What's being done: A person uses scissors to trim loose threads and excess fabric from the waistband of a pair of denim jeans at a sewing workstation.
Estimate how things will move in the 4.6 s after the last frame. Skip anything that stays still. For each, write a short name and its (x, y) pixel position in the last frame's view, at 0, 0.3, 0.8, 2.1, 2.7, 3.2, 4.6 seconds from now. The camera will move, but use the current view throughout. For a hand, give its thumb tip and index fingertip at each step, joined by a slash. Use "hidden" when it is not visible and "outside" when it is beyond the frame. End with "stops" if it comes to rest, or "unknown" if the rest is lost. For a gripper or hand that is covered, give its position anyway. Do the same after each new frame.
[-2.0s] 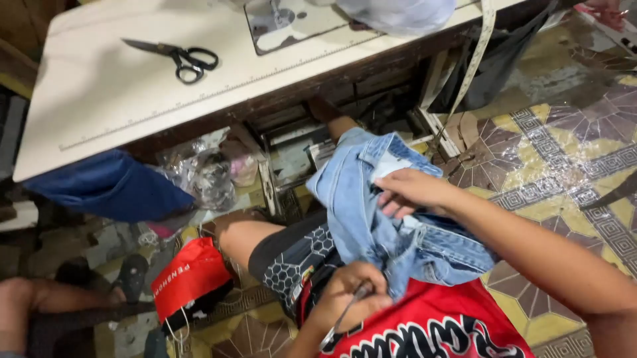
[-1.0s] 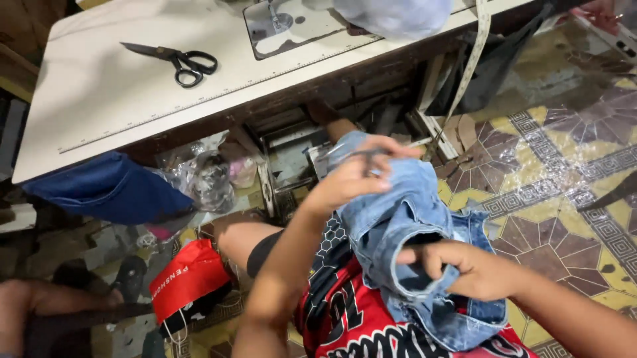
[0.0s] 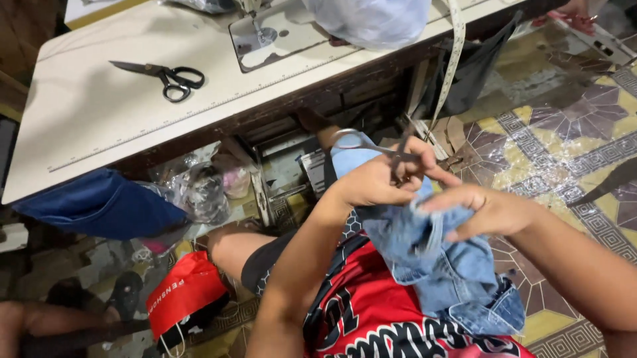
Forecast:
light blue denim jeans: (438, 244) (432, 240) (361, 210) (394, 178) (396, 210) (345, 202) (347, 203)
small silver scissors: (383, 149) (353, 160) (195, 103) (241, 117) (330, 186) (206, 191) (216, 177)
left hand: (419, 196)/(428, 169) (405, 198)/(404, 161) (248, 136)/(239, 110) (258, 139)/(250, 126) (364, 179)/(356, 160) (254, 181)/(244, 174) (247, 172)/(241, 171)
right hand: (448, 240)/(420, 207) (444, 216)/(403, 185) (452, 258)/(452, 264) (544, 132)/(526, 140) (405, 181)/(386, 184) (414, 173)/(408, 177) (438, 173)/(418, 173)

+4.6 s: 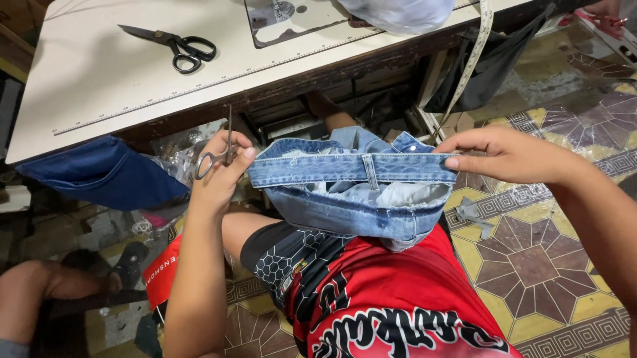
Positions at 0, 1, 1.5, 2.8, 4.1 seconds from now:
light blue denim jeans: (353, 189) (358, 190) (359, 191) (373, 192) (375, 199)
small silver scissors: (221, 151) (226, 164) (227, 164) (264, 175) (445, 282)
left hand: (253, 149)/(247, 148) (257, 160)/(252, 160) (259, 162)/(255, 161) (274, 174)/(273, 174) (420, 262)/(437, 247)
right hand: (450, 165)/(429, 164) (453, 178)/(433, 175) (456, 177)/(435, 174) (488, 187)/(485, 187) (393, 163)/(384, 173)

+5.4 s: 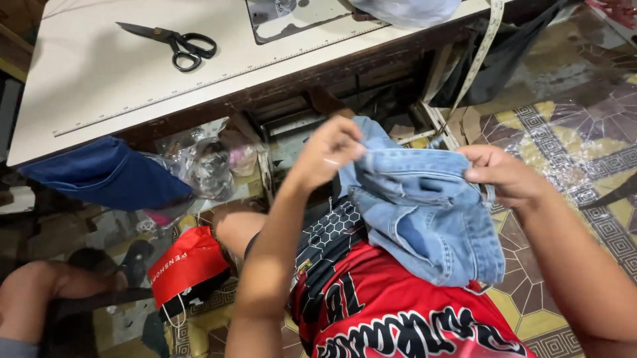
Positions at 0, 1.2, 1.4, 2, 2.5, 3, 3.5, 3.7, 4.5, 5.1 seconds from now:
light blue denim jeans: (423, 204) (390, 183) (392, 181) (363, 185) (389, 195) (377, 185) (326, 178) (327, 179) (331, 184) (326, 189)
small silver scissors: (336, 157) (219, 127) (224, 140) (215, 122) (386, 146) (302, 131) (193, 144) (184, 142) (201, 150) (212, 165)
left hand: (362, 151)/(359, 140) (256, 123)/(247, 120) (259, 133)/(250, 133) (232, 126)/(225, 127) (386, 148)/(386, 152) (335, 120)/(339, 125) (226, 129)/(222, 134) (220, 128)/(218, 139) (230, 141)/(229, 151) (228, 152)/(228, 161)
right hand: (463, 180)/(439, 169) (480, 174)/(461, 177) (483, 160)/(467, 163) (473, 188)/(453, 183) (443, 185)/(422, 178) (443, 197)/(422, 191) (408, 145)/(400, 149) (413, 154)/(403, 160) (422, 156)/(412, 159) (417, 164)/(407, 164)

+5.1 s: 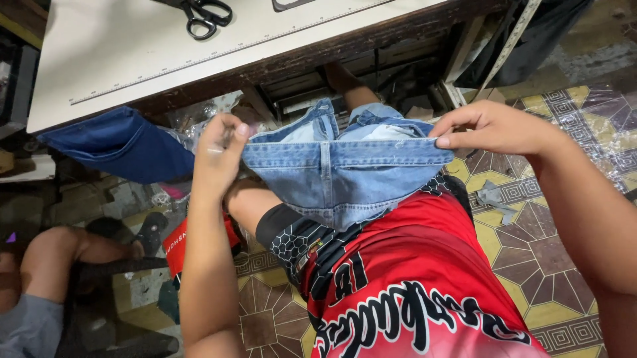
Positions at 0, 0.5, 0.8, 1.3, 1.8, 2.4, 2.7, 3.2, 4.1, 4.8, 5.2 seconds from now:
light blue denim jeans: (343, 167) (372, 175) (376, 172) (369, 169) (376, 171) (381, 173) (382, 166) (371, 168) (369, 162) (360, 167) (410, 85)
small silver scissors: (227, 137) (370, 140) (359, 132) (317, 122) (338, 123) (359, 147) (357, 167) (403, 250) (395, 234) (279, 125) (249, 4)
left hand: (244, 124)/(243, 134) (374, 142)/(371, 139) (371, 134)/(372, 143) (343, 129)/(346, 139) (362, 152)/(357, 146) (371, 171)/(368, 156) (377, 185)/(363, 160) (383, 216)/(385, 223) (367, 200)/(370, 197) (300, 150)/(288, 138) (285, 29)/(257, 5)
right hand: (441, 144)/(429, 144) (429, 141)/(414, 145) (435, 138)/(415, 147) (429, 148)/(408, 152) (430, 148)/(414, 151) (429, 149)/(417, 152) (424, 176)/(427, 165) (424, 180)/(443, 179) (419, 179)/(427, 171) (410, 121)/(407, 128) outside

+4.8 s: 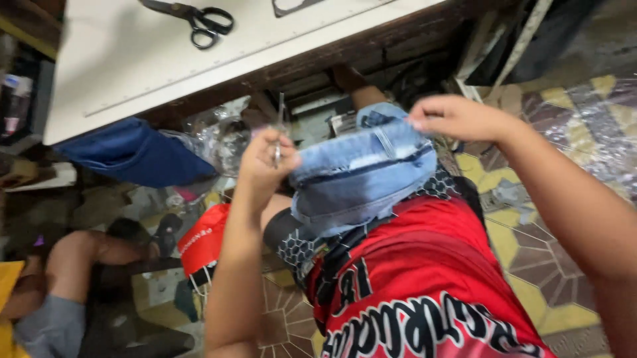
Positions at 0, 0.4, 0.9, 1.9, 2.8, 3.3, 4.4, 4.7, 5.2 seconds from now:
light blue denim jeans: (363, 174) (410, 92) (461, 107) (444, 112) (417, 157) (415, 159) stops
small silver scissors: (279, 134) (239, 18) outside (335, 2) (345, 90) (323, 86) stops
left hand: (301, 158)/(288, 147) (277, 42)/(248, 18) (321, 24)/outside (342, 50)/(325, 32) (348, 117)/(340, 107) (331, 118)/(323, 108) (328, 114)/(321, 104) stops
right hand: (415, 125)/(413, 131) outside outside/(604, 3) outside/(564, 5) (508, 84)/(509, 96) (511, 86)/(506, 97) (513, 90)/(509, 101) (513, 91)/(510, 101) (507, 99)/(503, 107)

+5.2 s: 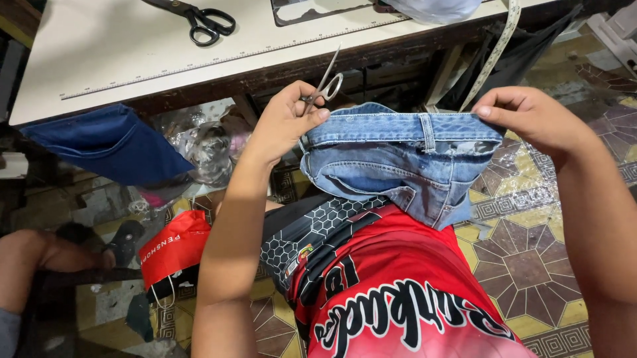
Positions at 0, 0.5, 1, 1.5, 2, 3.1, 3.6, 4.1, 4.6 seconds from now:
small silver scissors: (323, 85) (324, 81) (333, 86) (332, 90) (341, 86) (334, 88) (341, 89) stops
left hand: (328, 114)/(322, 102) (326, 111)/(320, 102) (335, 112)/(327, 105) (330, 111)/(326, 104) (335, 105)/(330, 110) (326, 108)/(331, 106) (331, 110)/(337, 107) stops
right hand: (478, 113)/(475, 120) (478, 125)/(466, 119) (477, 146)/(462, 133) (487, 151)/(465, 140) (493, 153)/(472, 142) (486, 152)/(468, 148) (495, 160)/(474, 153) (491, 151)/(472, 152) (493, 151)/(473, 153)

